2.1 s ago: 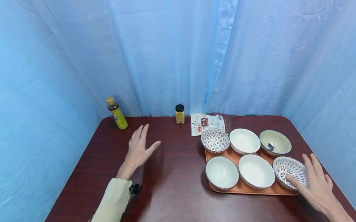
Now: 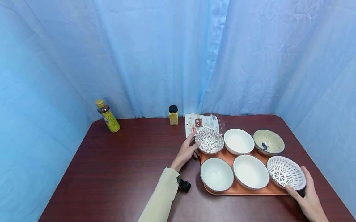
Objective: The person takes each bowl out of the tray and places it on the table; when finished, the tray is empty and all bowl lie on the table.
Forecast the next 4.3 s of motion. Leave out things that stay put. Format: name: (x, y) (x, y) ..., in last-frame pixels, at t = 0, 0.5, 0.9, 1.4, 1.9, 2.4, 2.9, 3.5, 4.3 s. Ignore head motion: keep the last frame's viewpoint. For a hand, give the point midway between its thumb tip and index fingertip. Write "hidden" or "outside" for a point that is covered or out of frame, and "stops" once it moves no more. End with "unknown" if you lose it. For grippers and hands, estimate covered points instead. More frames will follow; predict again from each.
small bowl with dark geometric pattern: (210, 141) (209, 141) (210, 141) (209, 141) (208, 140) (201, 138) (188, 136) (179, 138) (179, 140)
left hand: (201, 135) (203, 136) (202, 136) (202, 136) (201, 136) (194, 134) (181, 133) (172, 136) (172, 137)

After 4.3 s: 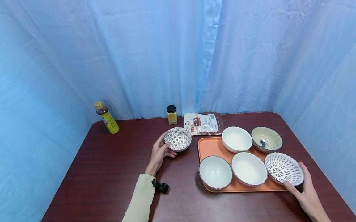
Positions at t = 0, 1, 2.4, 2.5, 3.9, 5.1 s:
pale gray-white bowl with dark rim: (216, 173) (216, 173) (216, 173) (216, 173) (216, 172) (188, 146)
left hand: (171, 137) (166, 129) (205, 159) (206, 160) (209, 164) (180, 140)

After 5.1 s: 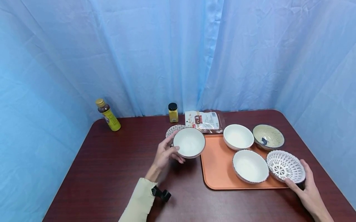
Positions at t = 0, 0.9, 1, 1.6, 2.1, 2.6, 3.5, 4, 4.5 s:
pale gray-white bowl with dark rim: (189, 143) (159, 133) (156, 133) (150, 136) (151, 139) stops
left hand: (181, 138) (152, 131) (149, 131) (144, 134) (145, 137) (145, 138) (138, 134) (134, 127) (166, 126)

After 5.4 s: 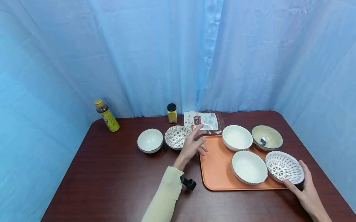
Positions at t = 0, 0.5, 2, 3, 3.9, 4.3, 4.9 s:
plain white bowl: (238, 138) (238, 138) (238, 138) (233, 137) (222, 130) (211, 131) (195, 129)
left hand: (207, 130) (219, 134) (231, 133) (226, 132) (213, 126) (204, 126) (187, 125)

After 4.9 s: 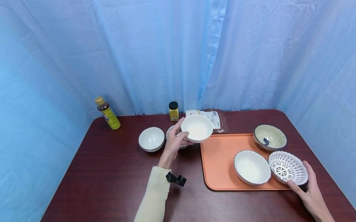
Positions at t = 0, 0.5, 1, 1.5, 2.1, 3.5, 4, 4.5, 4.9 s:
plain white bowl: (197, 128) (178, 124) (162, 122) (145, 124) (126, 128) (123, 140) stops
left hand: (189, 124) (170, 121) (154, 121) (138, 124) (119, 129) (117, 140) (117, 140) (105, 140) (103, 132)

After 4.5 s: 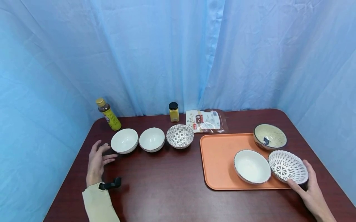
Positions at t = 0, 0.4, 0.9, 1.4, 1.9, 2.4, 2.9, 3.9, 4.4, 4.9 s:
large white bowl with speckled rim: (253, 166) (253, 166) (253, 166) (253, 166) (253, 166) (253, 166) (253, 167) (249, 164) (233, 161) (215, 160)
left hand: (106, 141) (104, 132) (137, 123) (180, 125) (214, 136) (237, 152) (245, 159) (240, 156) (225, 153) (207, 154)

